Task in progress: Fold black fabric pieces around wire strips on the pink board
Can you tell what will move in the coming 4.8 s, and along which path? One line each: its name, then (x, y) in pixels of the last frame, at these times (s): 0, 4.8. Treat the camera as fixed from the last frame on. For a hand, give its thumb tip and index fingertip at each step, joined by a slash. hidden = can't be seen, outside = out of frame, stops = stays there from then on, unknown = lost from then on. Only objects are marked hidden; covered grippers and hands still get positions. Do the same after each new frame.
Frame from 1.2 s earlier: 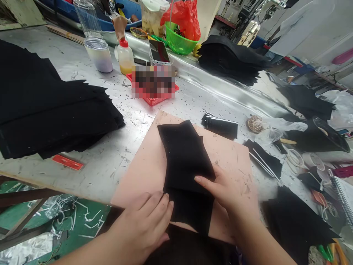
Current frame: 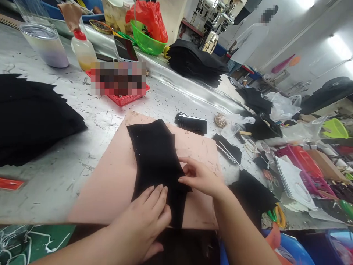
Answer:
left hand: (166, 246)/(167, 209) (165, 193)/(164, 192)
right hand: (178, 180)/(173, 161) (183, 199)/(172, 199)

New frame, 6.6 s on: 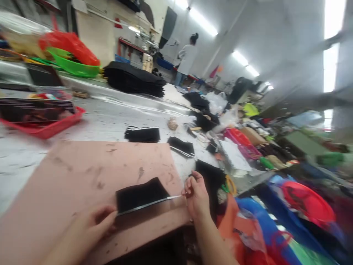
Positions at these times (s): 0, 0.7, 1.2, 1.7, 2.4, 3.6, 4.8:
small curved black fabric piece with taped edge: (141, 197) (147, 183) (150, 173) (117, 196) (102, 192) (111, 186) (121, 177)
large curved black fabric panel: hidden (204, 184) (203, 187) (163, 234) (152, 232) (153, 224) (158, 212)
right hand: (193, 177)/(193, 174) (207, 166)/(205, 157) (211, 168)/(207, 164) (154, 216)/(156, 222) (132, 215)/(136, 218) (146, 197)/(150, 198) (161, 180)/(160, 174)

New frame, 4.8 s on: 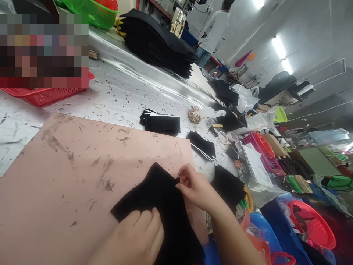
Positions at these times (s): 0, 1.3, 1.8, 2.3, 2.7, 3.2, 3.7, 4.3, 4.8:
small curved black fabric piece with taped edge: (142, 191) (161, 166) (161, 166) (161, 166) (161, 166) (161, 166) (161, 166) (165, 162) (151, 187)
large curved black fabric panel: (175, 228) (157, 185) (178, 197) (178, 197) (178, 197) (178, 197) (178, 197) (163, 195) (151, 214)
rectangular black fabric piece with taped edge: hidden (162, 128) (208, 153) outside outside outside (151, 256) outside outside
left hand: (153, 240)/(161, 223) (154, 123)/(150, 118) (186, 139)/(185, 140) outside/(124, 264) outside (122, 264)/outside (110, 245)/(117, 248) outside outside
right hand: (180, 185)/(179, 177) (174, 177)/(167, 165) (200, 163)/(200, 154) unknown

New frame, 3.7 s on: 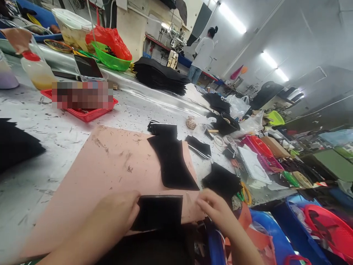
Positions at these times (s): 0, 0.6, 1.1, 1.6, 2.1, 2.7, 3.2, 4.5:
small curved black fabric piece with taped edge: (164, 142) (164, 144) (156, 154) (156, 155) (156, 154) (155, 148) (159, 148) (167, 147)
large curved black fabric panel: (175, 169) (165, 171) (157, 180) (158, 182) (157, 179) (158, 173) (159, 173) (161, 178)
rectangular black fabric piece with taped edge: (158, 212) (158, 215) (162, 219) (162, 220) (164, 219) (166, 216) (173, 217) (183, 238)
left hand: (134, 200)/(137, 207) (136, 228)/(145, 214) (141, 232)/(146, 217) (142, 232)/(147, 216) (144, 236)/(146, 220) (148, 237)/(146, 220) (158, 240)/(162, 208) (186, 253)/(185, 207)
right hand: (196, 201)/(195, 205) (171, 174)/(170, 159) (165, 182)/(162, 173) (167, 182)/(164, 181) (166, 181)/(165, 183) (165, 182)/(162, 168) (166, 183)/(163, 170) (181, 188)/(174, 174)

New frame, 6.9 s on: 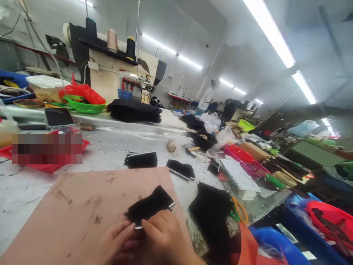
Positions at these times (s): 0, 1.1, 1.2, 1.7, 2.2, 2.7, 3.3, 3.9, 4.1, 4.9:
rectangular black fabric piece with taped edge: (142, 212) (135, 234) (135, 237) (100, 193) (100, 189) stops
small curved black fabric piece with taped edge: (162, 198) (162, 198) (162, 198) (162, 198) (152, 214) (150, 222) (154, 222) (152, 220) (152, 221) (152, 224)
left hand: (143, 226)/(137, 232) outside (116, 262)/outside (72, 202)/(71, 208) (119, 236)/(115, 251) (132, 244)/(124, 254) (129, 251)/(126, 259) (132, 239)/(124, 251) unknown
right hand: (151, 218)/(144, 218) (129, 261)/outside (130, 258)/outside outside (141, 230)/(141, 245) (135, 249)/(130, 254) (141, 246)/(134, 258) (198, 206)/(199, 210) (212, 263)/(206, 262) (216, 193)/(213, 183)

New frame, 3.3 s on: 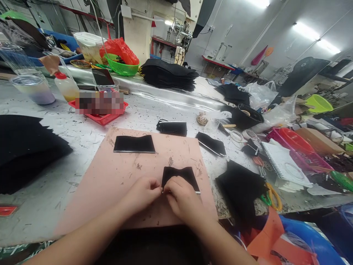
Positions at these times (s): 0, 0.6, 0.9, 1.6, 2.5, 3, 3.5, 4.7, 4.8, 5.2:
large curved black fabric panel: hidden hidden hidden (234, 185) (247, 191) (194, 233) (186, 229) (188, 211) (189, 211) (193, 212)
right hand: (170, 190)/(165, 197) (227, 175)/(226, 178) (235, 221)/(227, 218) (243, 170)/(242, 160) (266, 181)/(259, 180) (176, 199)/(179, 202) (175, 195)/(176, 199) (196, 193)/(199, 175) (196, 192)/(198, 175) (195, 190)/(196, 174)

